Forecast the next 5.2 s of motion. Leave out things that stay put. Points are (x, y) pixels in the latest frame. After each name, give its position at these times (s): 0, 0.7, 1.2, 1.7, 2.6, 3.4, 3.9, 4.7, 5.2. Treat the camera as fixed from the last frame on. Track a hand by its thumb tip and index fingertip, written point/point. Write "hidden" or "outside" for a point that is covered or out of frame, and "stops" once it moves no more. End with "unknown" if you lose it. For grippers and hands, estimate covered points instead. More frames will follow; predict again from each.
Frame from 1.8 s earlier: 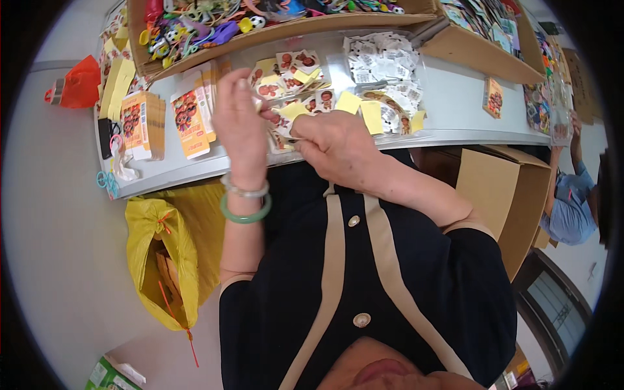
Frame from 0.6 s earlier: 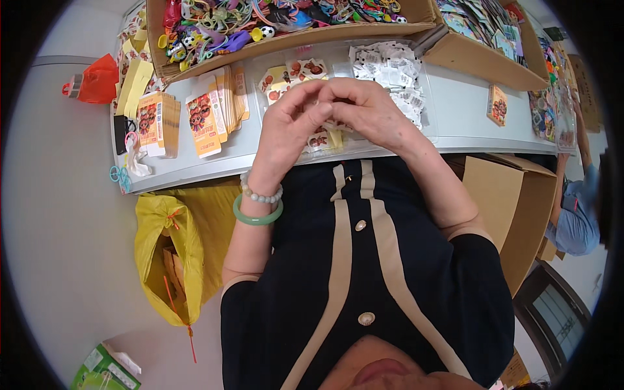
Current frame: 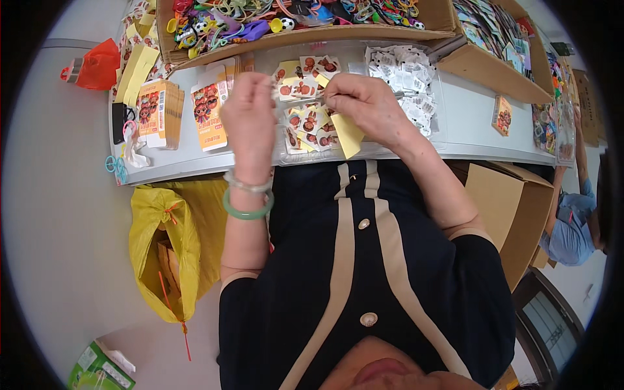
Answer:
orange printed carton: (209, 115) (209, 115) (209, 115) (209, 115) (209, 115) (209, 115) (223, 111) (217, 104) (284, 145)
bunch of yellow-backed stickers: (343, 127) (311, 86) (290, 99) (300, 107) (300, 110) (313, 125) stops
left hand: (267, 83)/(270, 81) (336, 94)/(326, 75) (295, 97)/(299, 83) (304, 104)/(302, 103) (345, 131)/(346, 131) (289, 108)/(291, 96) (221, 110)/(191, 112) (222, 107)/(192, 106) (284, 148)/(283, 123)
right hand: (329, 101)/(327, 102) (316, 64)/(314, 60) (329, 75)/(325, 63) (327, 72)/(323, 71) (427, 103)/(422, 102) (334, 92)/(326, 85) (334, 107)/(324, 97) (345, 119)/(339, 112) (342, 136)/(326, 121)

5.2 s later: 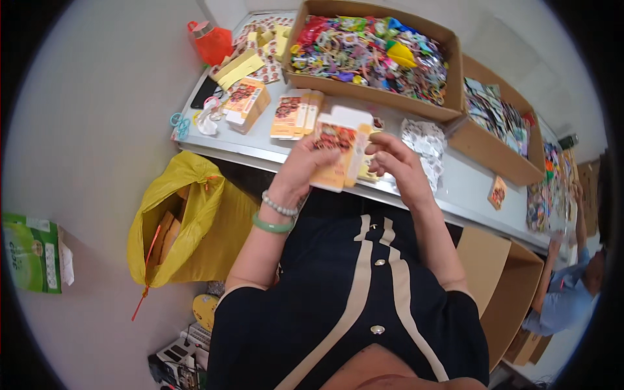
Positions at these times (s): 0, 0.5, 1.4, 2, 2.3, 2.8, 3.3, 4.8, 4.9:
orange printed carton: (337, 151) (370, 200) (382, 186) (395, 211) (371, 222) (372, 223) (379, 229) (376, 219) (401, 193)
left hand: (338, 151)/(341, 138) (371, 201)/(390, 185) (375, 175)/(378, 170) (389, 207)/(388, 190) (366, 213)/(361, 188) (366, 219)/(364, 205) (374, 222)/(375, 199) (368, 183)/(375, 180) (374, 179)/(382, 174)
right hand: (378, 152)/(369, 144) (387, 189)/(402, 157) (392, 189)/(388, 176) (408, 217)/(413, 195) (386, 220)/(384, 213) (390, 221)/(388, 215) (393, 230)/(394, 216) (398, 211)/(391, 194) (405, 203)/(402, 187)

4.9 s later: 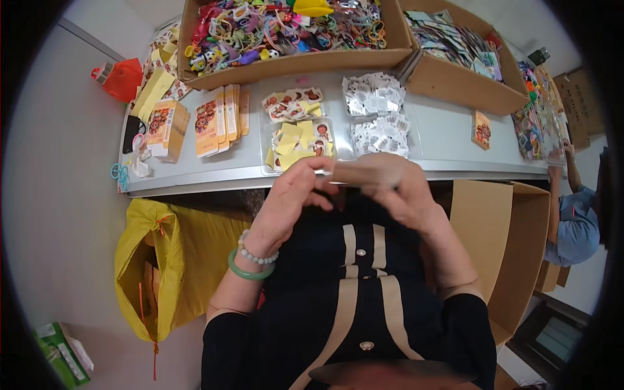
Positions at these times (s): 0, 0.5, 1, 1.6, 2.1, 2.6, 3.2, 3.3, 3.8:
orange printed carton: (359, 176) (307, 106) (286, 119) (317, 112) (329, 119) (337, 132) (328, 125) (331, 125) (323, 124)
green card packet: hidden hidden hidden hidden (450, 43) (352, 67) (326, 113) (329, 114) (321, 110)
yellow and green balloon: (312, 7) (312, 7) (312, 26) (341, 47) (341, 47) (341, 47) (341, 47) (338, 48) (373, 9)
left hand: (316, 173)/(329, 158) (303, 110)/(307, 96) (282, 125)/(284, 111) (315, 122)/(317, 104) (328, 127)/(328, 111) (332, 131)/(333, 120) (323, 132)/(325, 119) (324, 133)/(327, 119) (319, 130)/(321, 113)
right hand: (369, 187)/(359, 168) (334, 19)/(335, 5) (325, 26)/(320, 16) (422, 65)/(422, 63) (460, 43)/(458, 31) (387, 63)/(389, 54) (354, 44)/(359, 36) (350, 50)/(352, 45) (378, 8)/(364, 9)

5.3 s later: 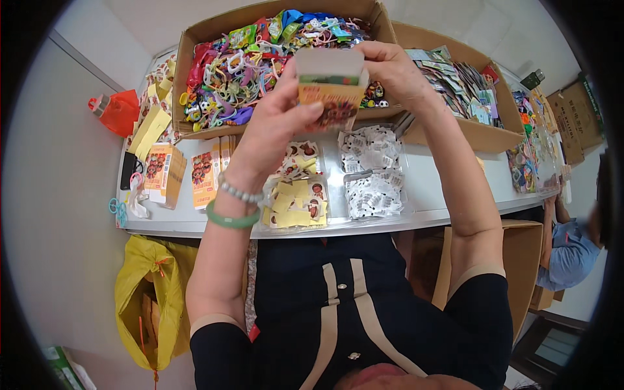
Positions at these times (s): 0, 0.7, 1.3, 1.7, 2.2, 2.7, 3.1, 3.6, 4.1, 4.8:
orange printed carton: (329, 97) (263, 80) (296, 137) (310, 179) (312, 185) (312, 191) (321, 196) (326, 195) (321, 187) (314, 183)
green card packet: (329, 80) hidden hidden (308, 175) (310, 172) hidden hidden hidden hidden hidden
yellow and green balloon: hidden (292, 63) (346, 78) (356, 114) (350, 138) (318, 192) (328, 190) (325, 188) (327, 177) (326, 176)
white balloon: hidden (377, 52) (374, 69) (372, 81) (368, 98) stops
left hand: (319, 106)/(325, 83) (252, 85)/(254, 61) (284, 143)/(293, 117) (302, 193)/(307, 167) (308, 194)/(313, 173) (316, 205)/(316, 184) (325, 210)/(325, 183) (327, 209)/(329, 188) (323, 206)/(325, 183) (317, 193)/(322, 175)
right hand: (351, 66)/(342, 63) (386, 52)/(379, 40) (358, 84)/(350, 79) (367, 131)/(369, 124) (361, 148)/(352, 133) (344, 191)/(332, 186) (345, 187)/(332, 179) (339, 200)/(333, 189) (352, 203)/(340, 193) (340, 185)/(330, 178)

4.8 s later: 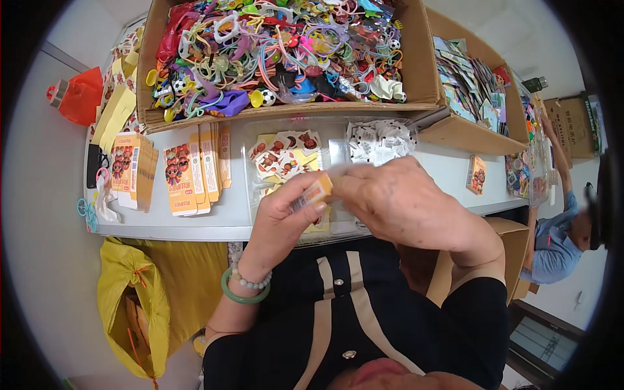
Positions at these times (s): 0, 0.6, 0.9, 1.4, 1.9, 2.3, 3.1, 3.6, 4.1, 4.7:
orange printed carton: (318, 191) (330, 195) (327, 197) (329, 203) (324, 199) (317, 195) (328, 203) (334, 201) (329, 201) (341, 201)
yellow and green balloon: (335, 185) (331, 181) (325, 189) (327, 191) (324, 191) (317, 184) (323, 180) (330, 179) (336, 187) (342, 196)
small blue plastic toy: hidden hidden hidden hidden hidden (376, 71) (325, 203) (344, 190) (334, 201) (335, 195)
left hand: (323, 205)/(327, 181) (327, 204)/(322, 175) (327, 210)/(321, 169) (333, 217)/(323, 170) (325, 215)/(321, 177) (319, 205)/(315, 176) (329, 207)/(329, 182) (333, 205)/(334, 182) (337, 214)/(339, 192) (339, 213)/(339, 186)
right hand: (354, 199)/(341, 190) (352, 82)/(348, 66) (372, 68)/(380, 67) (387, 58)/(384, 58) (354, 94)/(353, 85) (386, 73)/(380, 65) (349, 210)/(341, 201) (360, 193)/(357, 185) (365, 212)/(350, 202) (399, 188)/(394, 178)

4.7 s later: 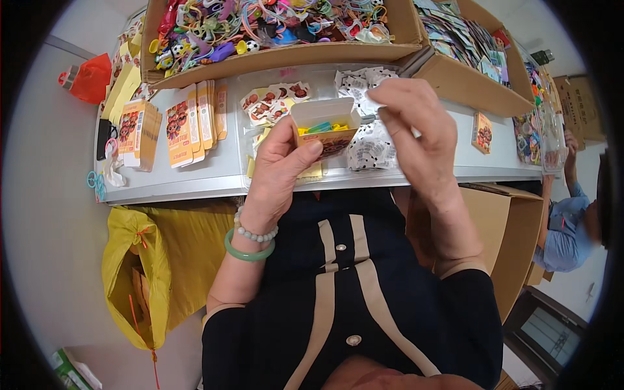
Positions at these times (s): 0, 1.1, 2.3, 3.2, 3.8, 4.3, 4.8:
orange printed carton: (326, 134) (322, 140) (309, 144) (260, 137) (179, 155) (294, 156) (330, 173)
yellow and green balloon: (327, 129) (324, 136) hidden (258, 140) hidden hidden hidden
small blue plastic toy: (320, 128) (317, 134) hidden (252, 138) hidden hidden hidden
yellow-backed cartoon sticker: hidden hidden hidden hidden (296, 111) (302, 159) (317, 185)
left hand: (323, 144)/(324, 120) (317, 147)/(316, 122) (316, 157)/(317, 135) (245, 154)/(241, 129) (176, 160)/(170, 140) (307, 172)/(304, 146) (347, 193)/(349, 173)
right hand: (384, 116)/(374, 102) (400, 125)/(398, 120) (347, 147)/(333, 142) (292, 139)/(281, 123) (307, 113)/(303, 110) (341, 163)/(323, 156) (363, 176)/(340, 170)

